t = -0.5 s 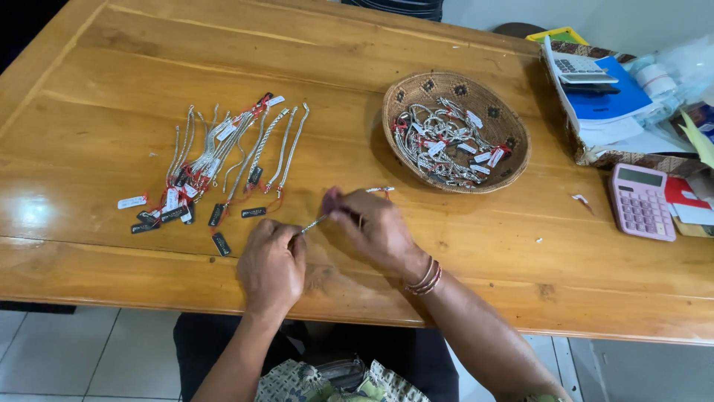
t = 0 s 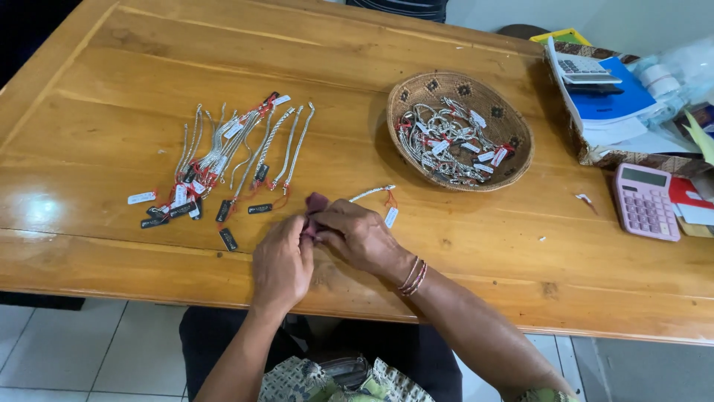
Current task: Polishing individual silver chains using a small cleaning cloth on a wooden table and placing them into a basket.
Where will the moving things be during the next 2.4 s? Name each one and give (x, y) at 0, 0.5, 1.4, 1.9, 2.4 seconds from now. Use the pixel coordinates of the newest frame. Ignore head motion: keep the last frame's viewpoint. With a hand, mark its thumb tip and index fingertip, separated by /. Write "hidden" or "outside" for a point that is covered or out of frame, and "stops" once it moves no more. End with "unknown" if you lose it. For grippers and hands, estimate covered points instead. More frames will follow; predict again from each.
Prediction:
small purple cleaning cloth: (316, 210) (323, 223) (339, 245) (347, 233) (348, 230)
silver chain with tag: (351, 201) (343, 219) (341, 219) (337, 208) (360, 224)
left hand: (305, 238)/(307, 234) (304, 231)/(310, 229) (334, 220)/(337, 217) (316, 201)/(332, 178) (343, 208)/(362, 185)
right hand: (312, 235)/(314, 224) (326, 231)/(324, 231) (335, 233)/(339, 215) (343, 221)/(335, 221) (352, 217)/(346, 206)

